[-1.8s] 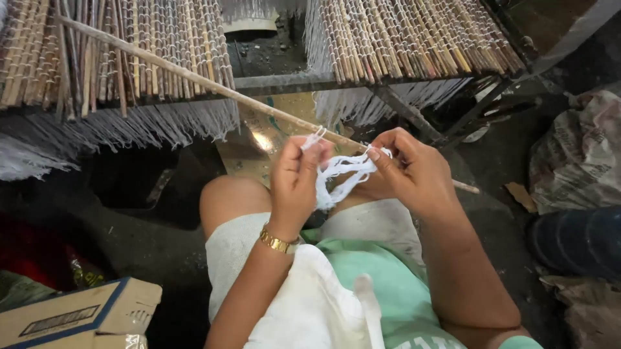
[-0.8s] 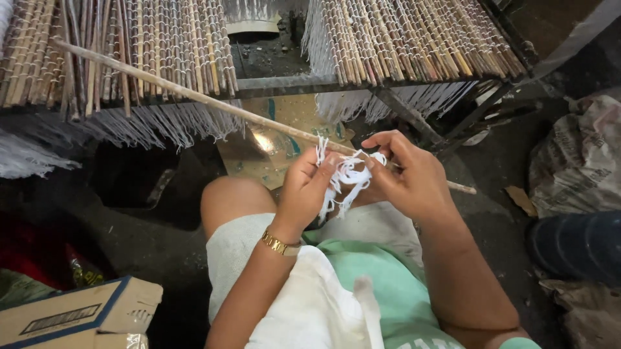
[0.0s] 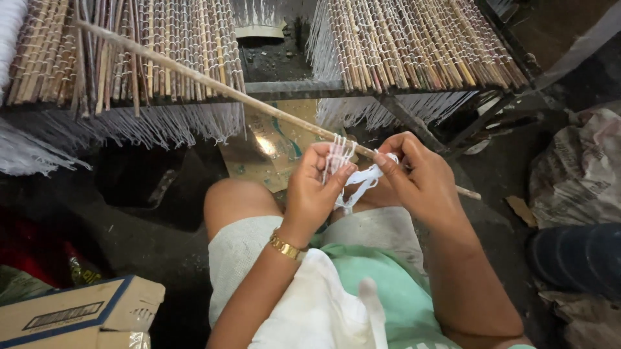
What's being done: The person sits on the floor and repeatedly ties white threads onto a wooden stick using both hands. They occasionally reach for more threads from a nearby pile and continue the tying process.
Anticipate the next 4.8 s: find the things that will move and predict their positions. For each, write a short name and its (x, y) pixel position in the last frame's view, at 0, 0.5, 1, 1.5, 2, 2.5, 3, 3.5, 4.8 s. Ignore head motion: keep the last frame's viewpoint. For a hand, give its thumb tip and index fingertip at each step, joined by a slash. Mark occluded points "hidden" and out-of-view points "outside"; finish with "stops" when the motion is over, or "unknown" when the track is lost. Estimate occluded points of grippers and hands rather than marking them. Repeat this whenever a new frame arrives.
long pale wooden stick: (279, 114) (304, 135) (296, 134) (342, 142) (366, 123) (408, 51) (310, 128) (309, 120) (290, 118)
small bundle of white threads: (363, 178) (361, 181) (358, 187) (344, 178) (377, 168) (455, 127) (387, 166) (382, 183) (369, 181)
left hand: (354, 168)/(343, 155) (340, 164)/(338, 159) (308, 147)/(319, 163) (212, 137)/(218, 132) (222, 125)/(228, 124) (310, 142)/(313, 138) (380, 160)/(381, 153) (337, 143)/(346, 149) (356, 157)/(353, 159)
right hand: (378, 158)/(382, 156) (376, 161)/(385, 161) (380, 166)/(387, 163) (387, 157)/(394, 156) (424, 137)/(431, 131) (472, 68)/(483, 65) (395, 157)/(397, 151) (393, 159)/(398, 152) (399, 152)/(387, 151)

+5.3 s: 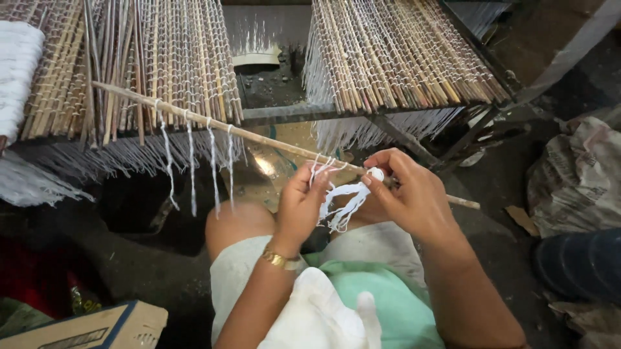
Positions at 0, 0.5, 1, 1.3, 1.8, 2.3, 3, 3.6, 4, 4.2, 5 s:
long pale wooden stick: (286, 147) (291, 148) (308, 153) (342, 140) (335, 135) (189, 119) (189, 132) stops
small bundle of white threads: (351, 196) (352, 199) (340, 197) (353, 179) (371, 178) (349, 204) (350, 199) (349, 202) (334, 202) (349, 189) (350, 203)
left hand: (331, 174)/(335, 174) (305, 163)/(311, 163) (240, 154)/(254, 149) (259, 159)/(273, 169) (329, 167)/(333, 162) (351, 184)/(348, 172) (350, 182)/(346, 181) (312, 175)/(321, 173) (319, 169)/(331, 180) (355, 190)/(344, 189) (346, 191)/(344, 186)
right hand: (365, 181)/(378, 180) (372, 179)/(378, 175) (364, 178)/(366, 168) (381, 154)/(385, 149) (386, 155)/(378, 141) (378, 168)/(366, 172) (363, 181)/(365, 171) (363, 181)/(375, 179) (363, 174)/(358, 175) (366, 168)/(358, 170) (354, 182)/(363, 180)

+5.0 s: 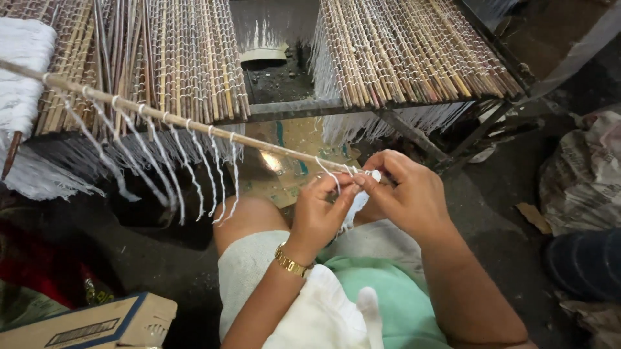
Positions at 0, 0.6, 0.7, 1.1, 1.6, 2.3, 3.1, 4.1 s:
long pale wooden stick: (194, 125) (195, 124) (195, 128) (192, 121) (175, 107) (225, 58) (226, 106) (179, 114)
small bundle of white threads: (357, 199) (348, 202) (350, 202) (346, 200) (345, 206) (375, 167) (363, 185) (362, 187)
left hand: (353, 187)/(352, 182) (333, 174)/(334, 172) (333, 178)/(329, 171) (299, 166)/(311, 174) (290, 162)/(300, 179) (256, 181)/(268, 187) (321, 159)/(328, 162) (366, 193)/(358, 185)
right hand: (362, 178)/(371, 176) (367, 177)/(378, 177) (367, 178)/(375, 177) (383, 175)/(360, 167) (363, 178)/(364, 183) (415, 129)/(378, 109) (378, 155)/(377, 149) (385, 167)/(370, 172)

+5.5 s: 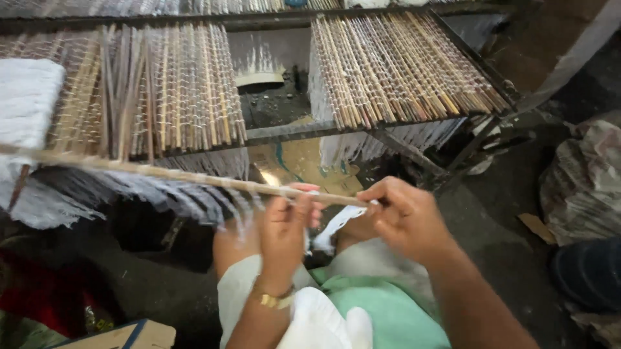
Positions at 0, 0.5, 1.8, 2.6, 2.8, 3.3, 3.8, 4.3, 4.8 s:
long pale wooden stick: (184, 175) (179, 181) (178, 161) outside outside outside (307, 66) (316, 70) (323, 92)
small bundle of white threads: (337, 223) (370, 254) stops
left hand: (307, 193)/(314, 188) (294, 193)/(303, 188) (325, 200)/(333, 211) (302, 208)/(311, 213) (308, 210)/(315, 213) (309, 212)/(314, 217) (315, 213)/(319, 216) (312, 216)/(317, 217) (308, 217)/(311, 218)
right hand: (372, 209)/(366, 202) (418, 225)/(419, 223) (373, 201)/(351, 187) (453, 23)/(456, 13) outside (375, 1)/outside (333, 118)/(331, 107) (326, 114)/(326, 112) (383, 176)/(383, 173)

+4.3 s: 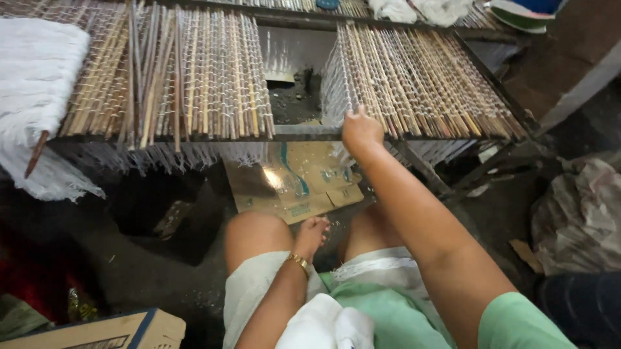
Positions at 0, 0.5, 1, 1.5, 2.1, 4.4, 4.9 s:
long pale wooden stick: (348, 76) (351, 90) stops
small bundle of white threads: (374, 267) (374, 267) (382, 262) (359, 236) hidden hidden hidden
thick bundle of white threads: hidden hidden hidden hidden hidden (29, 175) (21, 191)
left hand: (325, 222)/(329, 223) (319, 222)/(321, 223) (319, 221)/(321, 223) (368, 213)/(366, 195) (326, 206)/(324, 207) unknown
right hand: (351, 120)/(351, 118) (408, 189)/(406, 187) (424, 252)/(418, 245) (372, 208)/(366, 196) (134, 163)/(128, 162) (54, 188)/(53, 167) (49, 189)/(44, 179)

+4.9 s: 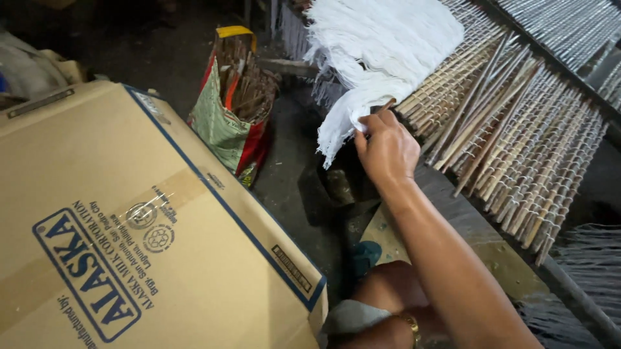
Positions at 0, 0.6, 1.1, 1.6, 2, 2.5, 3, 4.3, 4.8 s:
thick bundle of white threads: (344, 121) (336, 165) (358, 286) (436, 267) (478, 318) (442, 298) (448, 304) outside outside
reddish-brown wooden stick: (497, 128) (497, 128) (497, 128) (497, 128) (497, 128) (505, 131) (537, 152) outside outside
right hand: (357, 135)/(362, 126) (334, 197)/(335, 199) (374, 282)/(373, 274) (457, 306)/(458, 303) (505, 323)/(503, 327) (475, 192)/(480, 176) (538, 201)/(523, 184) outside outside

